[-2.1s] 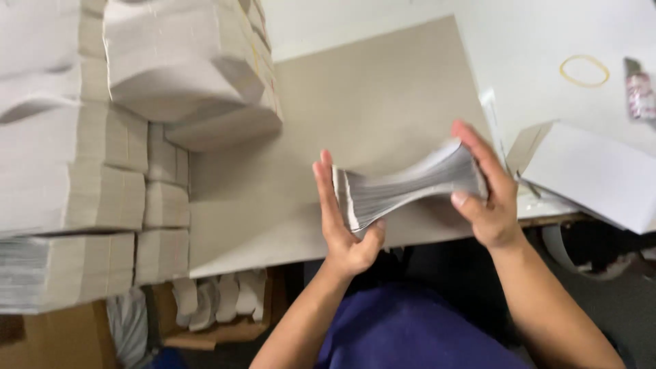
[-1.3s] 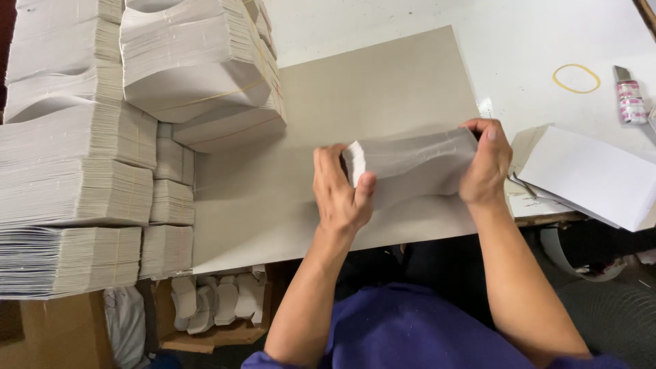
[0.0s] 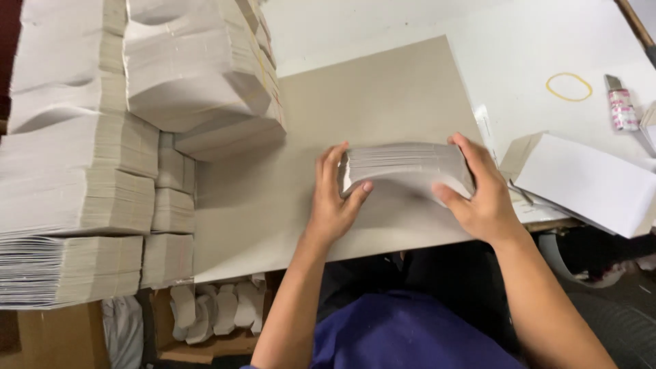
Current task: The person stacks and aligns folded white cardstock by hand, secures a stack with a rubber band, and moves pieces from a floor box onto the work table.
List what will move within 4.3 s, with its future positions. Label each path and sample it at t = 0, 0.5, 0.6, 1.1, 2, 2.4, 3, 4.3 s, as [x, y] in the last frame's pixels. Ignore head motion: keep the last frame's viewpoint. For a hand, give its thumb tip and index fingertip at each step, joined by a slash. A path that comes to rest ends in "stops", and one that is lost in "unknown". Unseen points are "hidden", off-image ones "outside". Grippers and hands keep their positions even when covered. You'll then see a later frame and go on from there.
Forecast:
stack of folded white cardstock: [407, 169] [402, 164] [402, 170] [399, 168] [406, 187] [410, 186] [405, 183] [345, 125]
left hand: [373, 184]/[343, 147] [352, 179]/[328, 144] [344, 170]/[336, 147] [336, 161]/[336, 154] [369, 220]/[340, 162] [366, 213]/[333, 157] [368, 202]/[331, 168] [328, 69]/[371, 86]
right hand: [439, 186]/[460, 138] [467, 164]/[462, 131] [470, 157]/[458, 136] [475, 140]/[451, 134] [443, 202]/[443, 149] [460, 196]/[460, 134] [453, 190]/[460, 148] [385, 154]/[373, 107]

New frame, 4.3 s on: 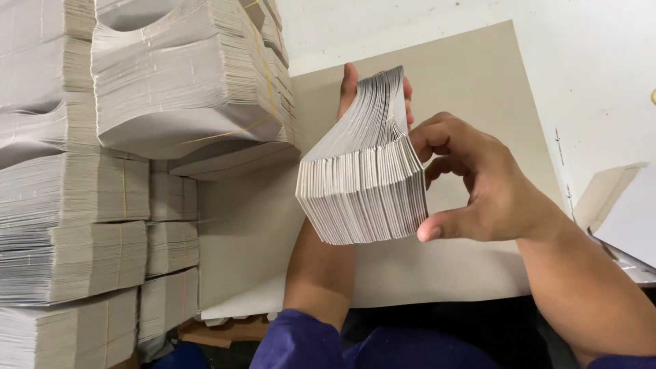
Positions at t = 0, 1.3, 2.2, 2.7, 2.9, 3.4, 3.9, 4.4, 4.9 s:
stack of folded white cardstock: [364, 159] [367, 152] [375, 148] [370, 149] [366, 145] [377, 145] [378, 144] [375, 140] [397, 140]
left hand: [343, 65]/[402, 90] [347, 60]/[405, 83] [350, 61]/[402, 89] [344, 66]/[392, 87] [341, 66]/[399, 80] [345, 65]/[398, 84] [344, 66]/[392, 87] [340, 64]/[384, 83] [349, 61]/[396, 80]
right hand: [423, 237]/[406, 151] [408, 239]/[422, 142] [410, 230]/[428, 145] [415, 228]/[431, 147] [435, 191]/[435, 138] [408, 227]/[426, 155] [412, 224]/[428, 156] [446, 182]/[441, 138] [418, 223]/[434, 152]

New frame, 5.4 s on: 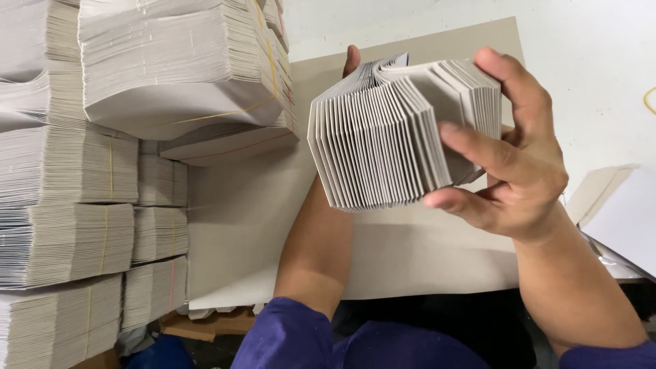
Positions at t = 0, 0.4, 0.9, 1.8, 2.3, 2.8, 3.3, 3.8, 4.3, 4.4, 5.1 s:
stack of folded white cardstock: [398, 128] [410, 130] [402, 127] [421, 125] [420, 126] [432, 123] [433, 124] [430, 121] [483, 127] [488, 164] [452, 194]
left hand: [351, 51]/[398, 71] [356, 54]/[414, 66] [355, 52]/[412, 58] [354, 54]/[402, 63] [352, 55]/[403, 67] [349, 56]/[404, 58] [351, 54]/[409, 55] [347, 61]/[408, 60] [393, 97]/[395, 58] [404, 153]/[392, 86] [393, 233]/[378, 180]
right hand: [429, 195]/[449, 129] [415, 218]/[435, 149] [442, 174]/[433, 141] [433, 192]/[430, 153] [416, 199]/[429, 150] [412, 206]/[434, 145] [415, 204]/[433, 146] [450, 171]/[455, 148] [537, 171]/[600, 98] [543, 193]/[609, 116] [595, 177]/[535, 154]

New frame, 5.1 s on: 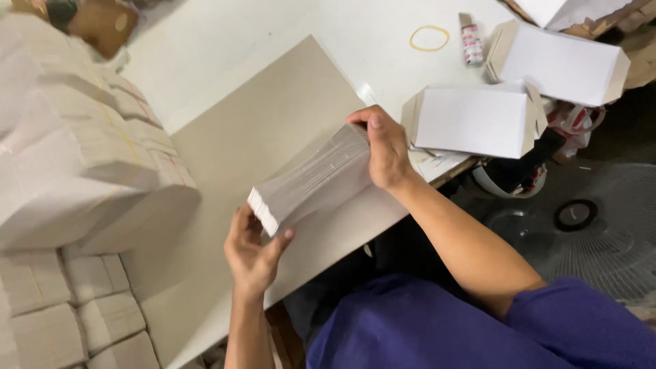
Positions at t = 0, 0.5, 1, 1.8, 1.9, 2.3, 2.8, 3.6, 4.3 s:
stack of folded white cardstock: [311, 179] [278, 239] [229, 251] [251, 262] [253, 259] [262, 246] [262, 220] [150, 83] [141, 71]
yellow rubber band: [429, 38] [424, 45] [258, 173] [270, 284] [271, 280] [281, 264] [270, 246] hidden hidden
left hand: [290, 231]/[261, 198] [250, 297]/[217, 259] [229, 294]/[172, 267] [242, 322]/[217, 336] [247, 315]/[218, 319] [256, 305]/[208, 279] [232, 273]/[192, 239] [253, 242]/[241, 235] [255, 247]/[244, 238]
right hand: [375, 121]/[349, 124] [437, 58]/[446, 48] [262, 169]/[242, 155] [301, 242]/[268, 213] [300, 245]/[268, 211] [313, 229]/[274, 181] [334, 216]/[305, 169] [164, 109]/[184, 84] [164, 102]/[178, 72]

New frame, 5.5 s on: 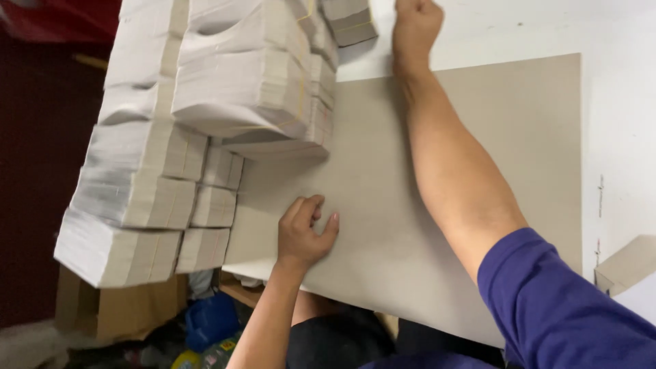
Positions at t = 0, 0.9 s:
stack of folded white cardstock: [348, 18] [349, 4]
right hand: [401, 0]/[406, 23] [337, 42]/[336, 30]

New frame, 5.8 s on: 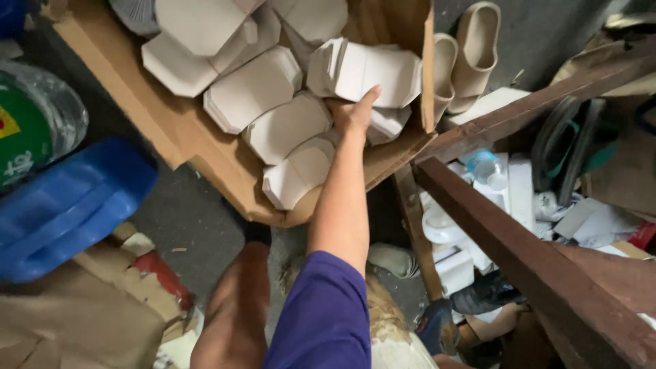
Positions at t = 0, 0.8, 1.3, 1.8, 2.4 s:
bunch of banded cardstock pieces: [364, 80] [357, 136] [384, 197] outside outside
left hand: [378, 88]/[344, 91] [307, 191]/[317, 177] [366, 198]/[379, 186] outside outside

